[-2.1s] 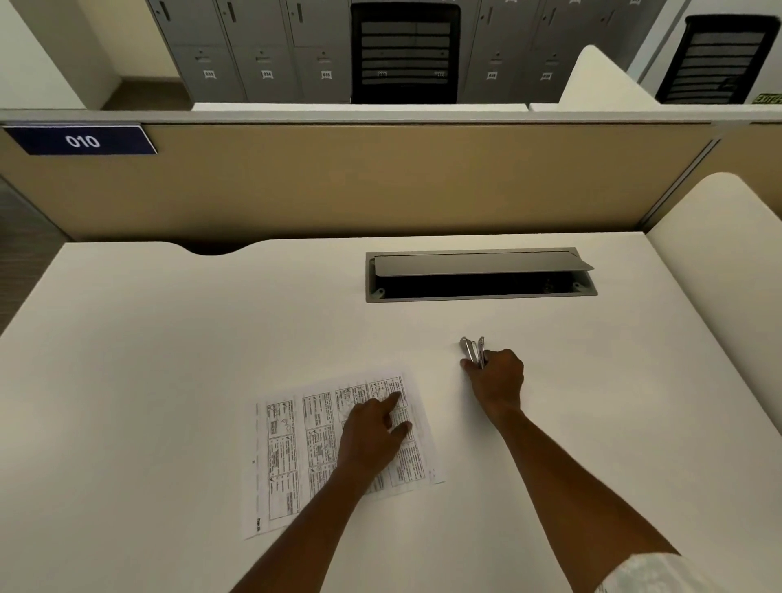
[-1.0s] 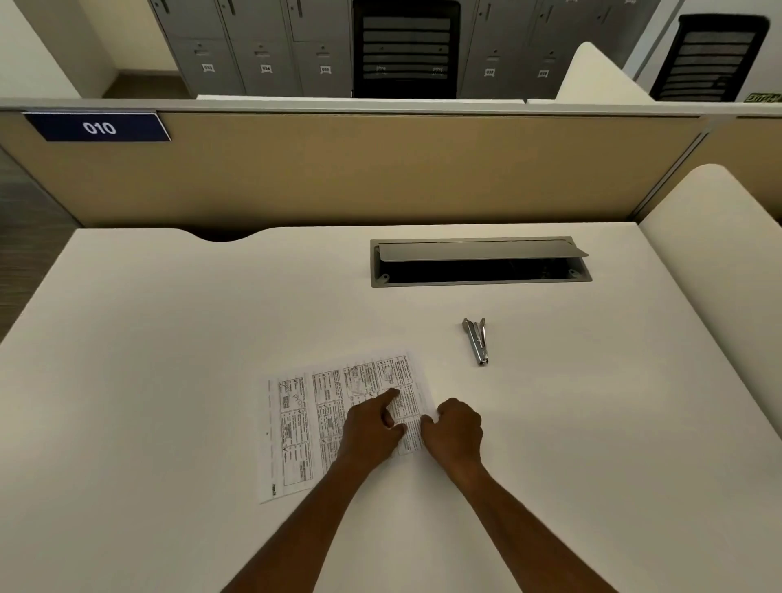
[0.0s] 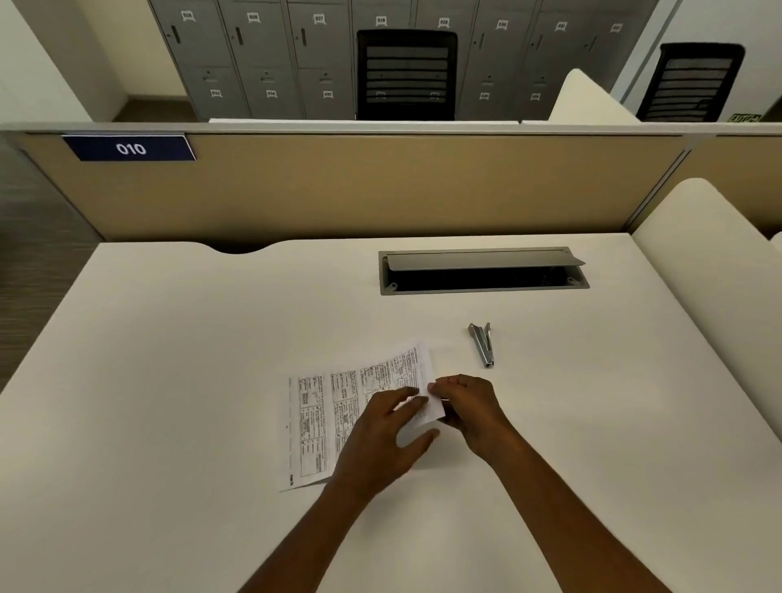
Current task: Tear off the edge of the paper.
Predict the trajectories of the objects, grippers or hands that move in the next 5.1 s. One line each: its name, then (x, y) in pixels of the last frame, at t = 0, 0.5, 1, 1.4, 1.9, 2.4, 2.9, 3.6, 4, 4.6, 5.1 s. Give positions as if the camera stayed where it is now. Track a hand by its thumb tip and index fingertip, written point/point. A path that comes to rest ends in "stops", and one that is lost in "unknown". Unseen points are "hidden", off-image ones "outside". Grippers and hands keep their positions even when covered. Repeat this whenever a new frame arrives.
printed paper sheets: (360, 410) (421, 342) (424, 346) (429, 340) (419, 348) (422, 355) (412, 352) (416, 377) (397, 367) (418, 356) (398, 345)
left hand: (438, 434)/(425, 395) (415, 339)/(414, 324) (371, 259)/(388, 250) (359, 259)/(373, 250) (366, 262)/(385, 252) (380, 266)/(392, 245) (377, 260)/(390, 254) (376, 269)/(394, 263) (383, 269)/(402, 261) (393, 271)/(402, 258) (383, 264)/(393, 249)
right hand: (429, 390)/(430, 389) (452, 310)/(451, 306) (443, 263)/(441, 257) (437, 258)/(434, 253) (419, 264)/(421, 258) (391, 261)/(396, 255) (396, 260)/(397, 264) (400, 265)/(403, 271) (407, 258)/(407, 270) (405, 264)/(412, 264) (412, 250)/(414, 249)

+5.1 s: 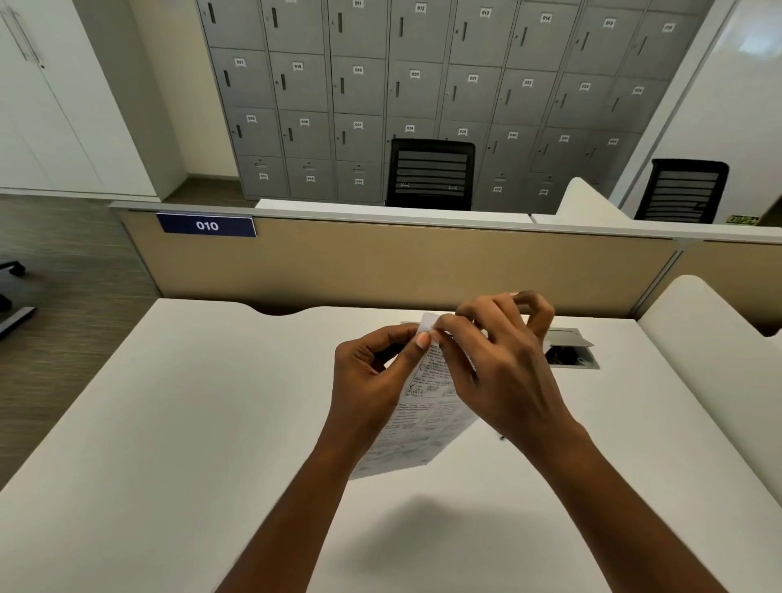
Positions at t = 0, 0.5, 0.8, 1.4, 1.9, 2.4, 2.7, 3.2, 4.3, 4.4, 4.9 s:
printed paper sheets: (430, 401) (423, 409) (429, 402) (430, 400) (432, 398) (438, 402) (435, 402) (431, 413) (430, 411) (432, 413) (432, 424)
left hand: (423, 335)/(430, 323) (419, 334)/(424, 316) (420, 334)/(425, 321) (420, 330)/(428, 319) (422, 333)/(430, 322) (430, 334)/(437, 320) (432, 336)/(442, 323) (436, 340)/(444, 326) (436, 344)/(443, 327) (437, 344)/(444, 329) (440, 352)/(445, 333)
right hand: (446, 325)/(447, 324) (446, 325)/(447, 315) (446, 328)/(450, 319) (438, 333)/(443, 328) (443, 331)/(450, 310) (448, 336)/(454, 305) (449, 334)/(455, 312) (452, 332)/(457, 319) (456, 336)/(465, 331) (455, 338)/(464, 330) (457, 338)/(473, 338)

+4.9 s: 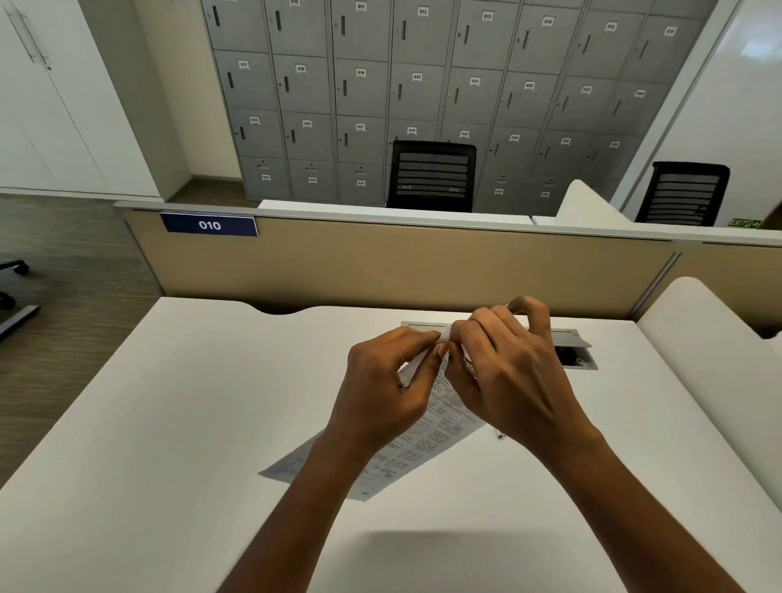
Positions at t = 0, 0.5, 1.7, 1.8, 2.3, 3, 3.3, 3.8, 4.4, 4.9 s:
printed paper sheets: (428, 418) (433, 411) (434, 416) (437, 421) (436, 422) (441, 410) (435, 420) (436, 399) (432, 383) (386, 376)
left hand: (436, 349)/(441, 330) (438, 350)/(440, 335) (437, 341)/(447, 331) (438, 339)/(447, 331) (435, 334)/(445, 323) (431, 326)/(446, 330) (435, 336)/(439, 328) (439, 344)/(436, 329) (385, 319)/(395, 313) (333, 307)/(341, 302)
right hand: (453, 334)/(468, 335) (454, 332)/(472, 342) (452, 341)/(461, 333) (452, 343)/(461, 332) (448, 340)/(458, 332) (451, 335)/(458, 327) (452, 334)/(457, 327) (461, 337)/(466, 326) (498, 322)/(493, 332) (482, 336)/(475, 342)

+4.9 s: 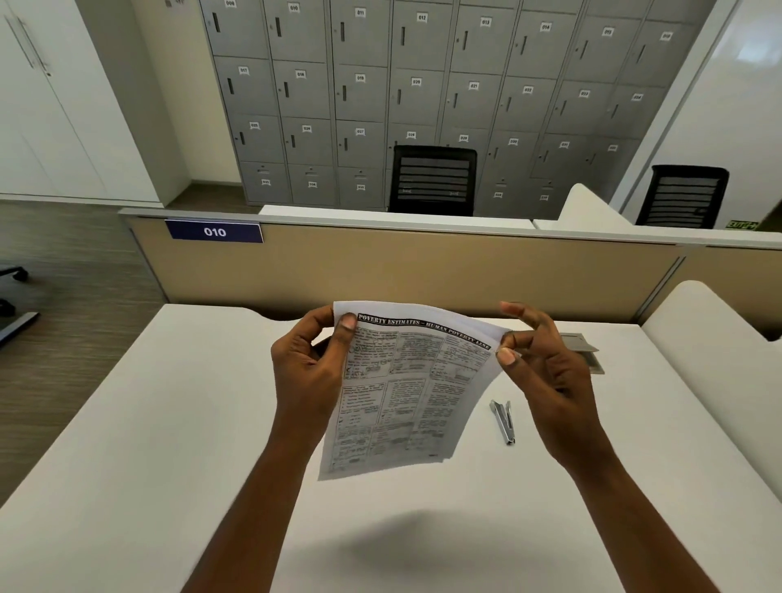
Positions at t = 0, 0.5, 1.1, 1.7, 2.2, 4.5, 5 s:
printed paper sheets: (403, 386) (368, 382) (378, 380) (318, 397) (181, 391) hidden hidden
left hand: (348, 317)/(356, 311) (296, 312)/(304, 304) (338, 373)/(344, 350) (274, 384)/(282, 368) (143, 373)/(155, 362) unknown
right hand: (500, 345)/(493, 351) (439, 363)/(437, 367) (435, 351)/(430, 355) (375, 350)/(371, 356) (243, 351)/(242, 356) outside outside

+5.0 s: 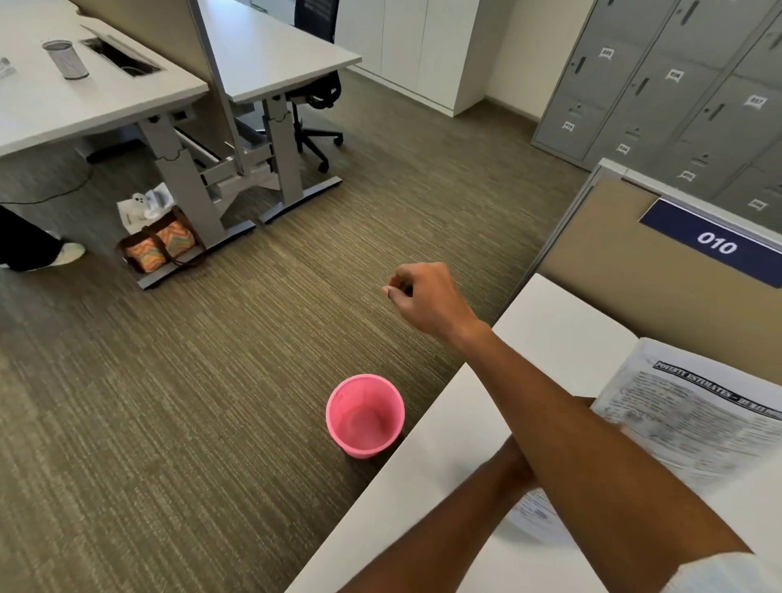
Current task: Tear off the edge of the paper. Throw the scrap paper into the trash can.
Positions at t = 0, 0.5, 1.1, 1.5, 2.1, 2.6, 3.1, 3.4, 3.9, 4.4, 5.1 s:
printed paper sheets: hidden (653, 446) outside outside outside outside outside outside outside outside outside
right hand: (387, 288)/(392, 291) (634, 248)/(629, 243) outside outside outside outside outside outside outside outside outside

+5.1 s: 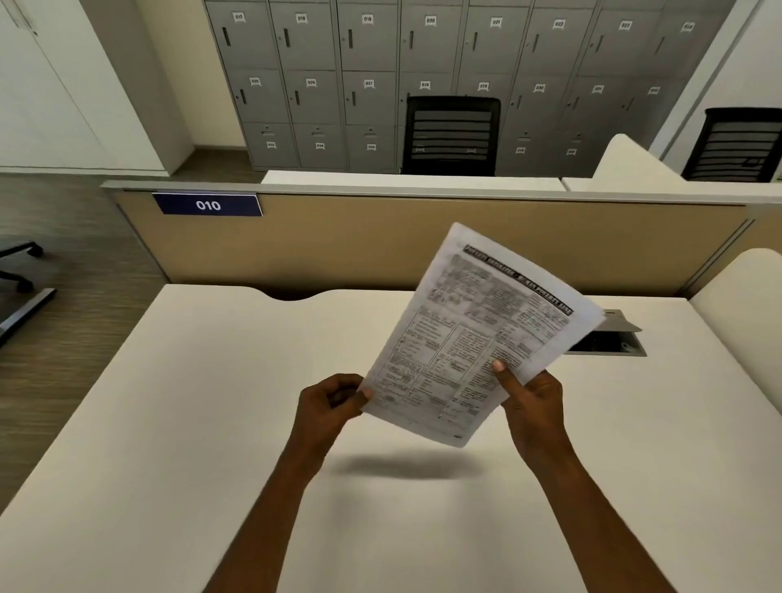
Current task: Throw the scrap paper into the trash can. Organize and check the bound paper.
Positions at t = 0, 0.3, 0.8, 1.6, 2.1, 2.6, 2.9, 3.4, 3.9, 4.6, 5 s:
printed paper sheets: (470, 339) (456, 351) (424, 388) (419, 411) (413, 402) (418, 342) (402, 345) (425, 366) (432, 381) stops
left hand: (370, 390)/(368, 383) (393, 395)/(388, 369) (361, 387)/(359, 374) (352, 415)/(354, 403) (348, 407)/(350, 397) (366, 391)/(348, 366) (384, 388)/(377, 361) (390, 378)/(392, 362) (390, 393)/(390, 368) (388, 396)/(399, 381) (385, 398)/(395, 379)
right hand: (495, 364)/(495, 346) (474, 387)/(488, 352) (496, 394)/(498, 372) (482, 419)/(483, 396) (481, 405)/(480, 392) (500, 378)/(500, 361) (475, 403)/(480, 380) (471, 376)/(474, 350) (468, 404)/(468, 379) (460, 409)/(452, 386) (463, 412)/(455, 388)

